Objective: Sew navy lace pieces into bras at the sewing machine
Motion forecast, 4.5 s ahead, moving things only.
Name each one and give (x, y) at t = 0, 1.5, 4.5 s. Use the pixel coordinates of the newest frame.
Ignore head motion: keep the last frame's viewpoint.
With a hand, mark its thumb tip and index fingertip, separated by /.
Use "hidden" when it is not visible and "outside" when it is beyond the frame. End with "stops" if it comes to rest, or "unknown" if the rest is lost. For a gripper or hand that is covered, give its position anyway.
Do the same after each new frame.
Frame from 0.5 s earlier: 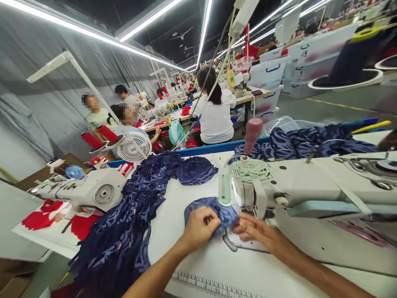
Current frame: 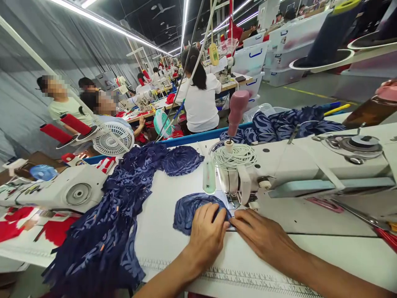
navy lace bra cup piece: (200, 212) (204, 196) (199, 194)
left hand: (226, 223)/(227, 210) (210, 201)/(216, 199) (221, 211)/(224, 211)

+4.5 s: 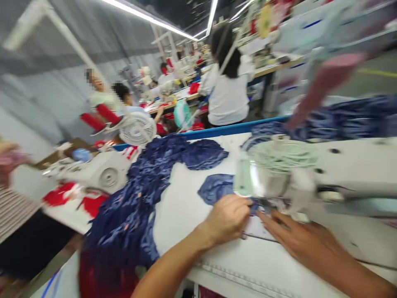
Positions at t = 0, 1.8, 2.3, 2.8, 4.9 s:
left hand: (251, 216)/(255, 216) (254, 207)/(256, 213) (249, 211)/(262, 214) (247, 213)/(261, 213) (240, 210)/(255, 209)
right hand: (283, 226)/(265, 216) (287, 222)/(269, 214) (285, 220)/(263, 208) (286, 220)/(264, 210) unknown

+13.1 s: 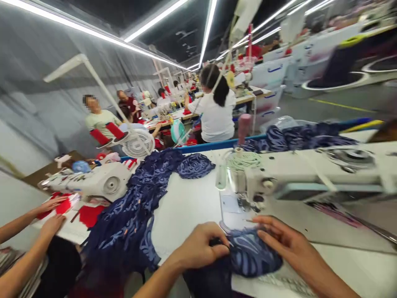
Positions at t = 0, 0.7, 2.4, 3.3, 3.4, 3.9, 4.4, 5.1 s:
navy lace bra cup piece: (239, 257) (242, 276) (239, 271) (239, 275) (239, 273) (250, 282) (251, 275) (251, 270)
scissors with red and yellow handles: (378, 233) (378, 233) hidden hidden hidden (373, 249) stops
left hand: (229, 251)/(231, 250) (251, 249)/(250, 250) (250, 235)/(244, 245) (251, 241)/(246, 247) (249, 242)/(245, 246) (258, 259)/(252, 234) (253, 245)/(244, 228) (250, 242)/(251, 247)
right hand: (260, 234)/(254, 224) (254, 244)/(251, 247) unknown

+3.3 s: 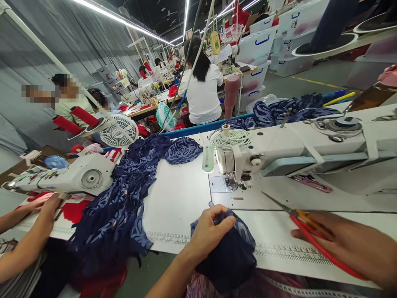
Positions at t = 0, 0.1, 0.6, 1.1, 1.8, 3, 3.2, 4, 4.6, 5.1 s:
navy lace bra cup piece: (227, 250) (226, 248) (237, 254) (237, 248) (237, 243) (235, 255) (216, 251) (213, 219) (213, 217) (212, 213)
left hand: (237, 218)/(233, 223) (236, 218)/(232, 222) (244, 232)/(238, 210) (239, 220)/(231, 205) (237, 217)/(237, 222) (238, 223)/(234, 225) (213, 226)/(214, 231) (224, 190)/(225, 190) (225, 189)/(224, 191) (223, 186)/(223, 189)

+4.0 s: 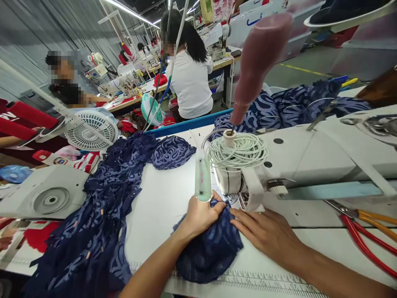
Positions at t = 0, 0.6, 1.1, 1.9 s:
navy lace bra cup piece: (210, 244) (210, 241) (209, 235) (209, 227)
left hand: (221, 203)/(222, 202) (222, 203)/(222, 204) (220, 199)/(220, 202) (222, 194)/(219, 196)
right hand: (243, 217)/(231, 214) (238, 219)/(228, 206) (242, 220)/(227, 211) (238, 212)/(229, 205)

